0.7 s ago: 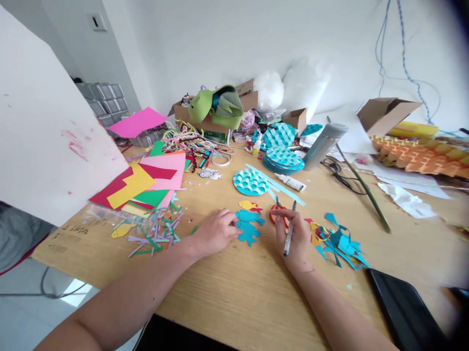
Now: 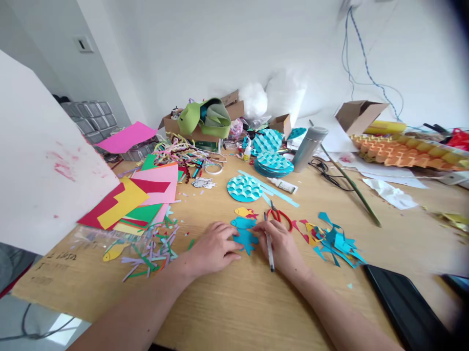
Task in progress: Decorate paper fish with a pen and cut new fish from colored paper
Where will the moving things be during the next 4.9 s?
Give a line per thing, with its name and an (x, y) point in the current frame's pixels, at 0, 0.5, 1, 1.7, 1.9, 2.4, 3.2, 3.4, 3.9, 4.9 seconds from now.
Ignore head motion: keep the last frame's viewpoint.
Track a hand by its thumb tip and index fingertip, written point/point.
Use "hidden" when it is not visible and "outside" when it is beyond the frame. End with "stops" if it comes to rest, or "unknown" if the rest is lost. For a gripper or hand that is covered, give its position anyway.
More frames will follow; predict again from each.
pen: (269, 244) (269, 249) (260, 247) (264, 237) (277, 234) (276, 234) (280, 230) (279, 231) (278, 231) (273, 239)
yellow paper fish: (243, 212) (243, 212) (243, 212) (243, 212) (243, 212) (243, 211) (244, 211) (245, 212) (243, 211) (246, 232)
left hand: (239, 258)/(244, 251) (240, 257)/(246, 250) (241, 258)/(245, 251) (241, 253)/(244, 245) (241, 240)/(246, 234) (253, 217)/(254, 215) (242, 214)/(239, 207) (242, 215)/(239, 208) (242, 217)/(241, 208) (240, 229)/(241, 220)
right hand: (261, 233)/(254, 232) (260, 236)/(255, 236) (256, 238)/(245, 229) (258, 230)/(252, 222) (269, 223)/(263, 216) (271, 223)/(265, 218) (273, 220)/(268, 217) (273, 221)/(268, 217) (265, 220)/(265, 216) (254, 228)/(259, 226)

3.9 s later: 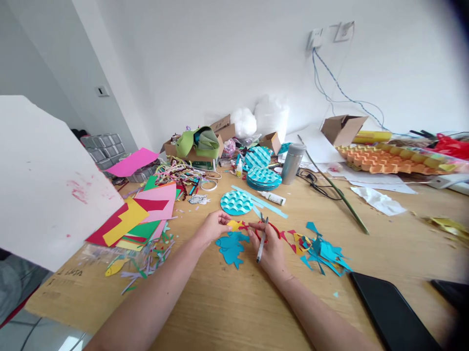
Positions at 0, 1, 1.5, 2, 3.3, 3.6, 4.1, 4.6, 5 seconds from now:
pen: (262, 241) (258, 249) (273, 241) hidden (256, 258) (256, 248) (247, 247) (256, 257) (255, 260)
yellow paper fish: (234, 224) (235, 244) (249, 227) hidden (238, 270) (239, 270) (243, 268) stops
red paper fish: (244, 227) (244, 227) (244, 227) (244, 227) (244, 227) (244, 227) (231, 227) (236, 244) (237, 248)
blue paper fish: (232, 257) (232, 257) (239, 255) (225, 241) (221, 246) (225, 240) (219, 244) stops
blue paper fish: (230, 247) (230, 247) hidden hidden (216, 239) (214, 237) (210, 233) stops
blue paper fish: (237, 237) (237, 237) (240, 237) (222, 228) (217, 231) (213, 227) stops
left hand: (232, 230)/(232, 221) (231, 242)/(231, 233) (243, 260)/(246, 241) (227, 246)/(228, 231) (211, 235)/(217, 228) (223, 252)/(230, 249) (245, 301)/(246, 280) (240, 296)/(244, 282) (242, 293)/(244, 279)
right hand: (250, 232)/(251, 228) (240, 239)/(246, 238) (258, 227)/(264, 227) unknown

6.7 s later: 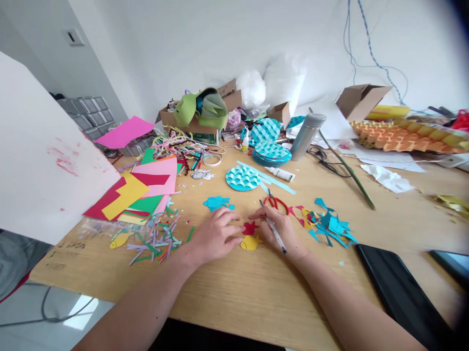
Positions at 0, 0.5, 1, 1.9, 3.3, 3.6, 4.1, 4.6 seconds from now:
pen: (273, 229) (279, 234) (279, 258) (274, 249) (273, 249) (269, 247) (282, 254) (280, 252)
left hand: (240, 237)/(244, 230) (243, 242)/(248, 234) (236, 235)/(247, 232) (245, 264)/(252, 259) (240, 258)/(246, 257) (240, 259)/(245, 256) (237, 242)/(240, 240) (232, 236)/(241, 235)
right hand: (262, 221)/(254, 221) (265, 225)/(257, 224) (268, 246)/(257, 251) (264, 240)/(250, 236) (266, 245)/(248, 234) (268, 243)/(249, 231) (269, 243)/(255, 242) (267, 243)/(252, 237)

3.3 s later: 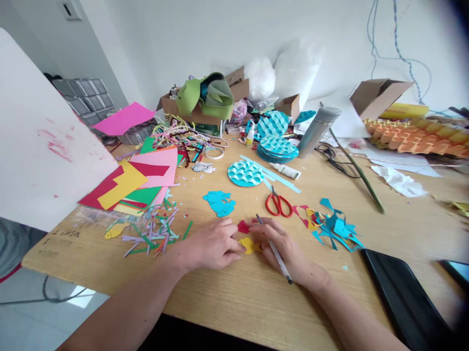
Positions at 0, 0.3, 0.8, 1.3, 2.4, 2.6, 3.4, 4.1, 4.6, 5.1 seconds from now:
pen: (274, 250) (270, 247) (283, 255) (281, 253) (271, 251) (269, 252) (283, 244) (282, 261) (286, 261) (288, 259)
left hand: (239, 256)/(244, 255) (239, 257)/(244, 254) (237, 239)/(240, 237) (232, 233)/(241, 232) (227, 232)/(239, 229) (228, 232)/(241, 229) (226, 232)/(241, 233) (227, 244)/(241, 245) stops
right hand: (267, 244)/(248, 232) (269, 242)/(249, 228) (270, 243)/(256, 241) (268, 243)/(252, 235) (263, 242)/(249, 238) (263, 241)/(249, 238) (273, 232)/(259, 227) (271, 251)/(253, 248) (272, 250)/(259, 250) (271, 245)/(262, 250)

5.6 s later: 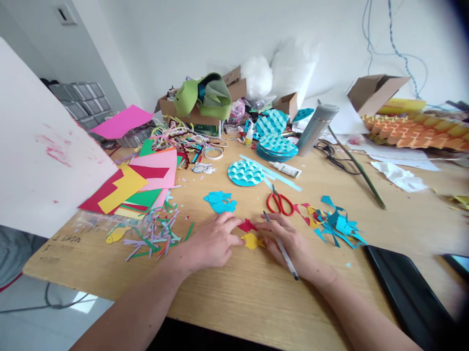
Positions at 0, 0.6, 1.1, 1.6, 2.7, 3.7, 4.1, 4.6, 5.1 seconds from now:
pen: (281, 246) (277, 247) (289, 241) (276, 242) (274, 216) (279, 217) stops
left hand: (229, 246)/(244, 246) (228, 246)/(244, 246) (227, 244)/(247, 243) (226, 237)/(249, 228) (232, 238)/(253, 232) (232, 240)/(252, 228) stops
right hand: (268, 238)/(254, 229) (268, 238)/(253, 229) (275, 228)/(264, 222) (267, 235)/(253, 224) (261, 212)/(262, 214) (259, 219)/(266, 222) stops

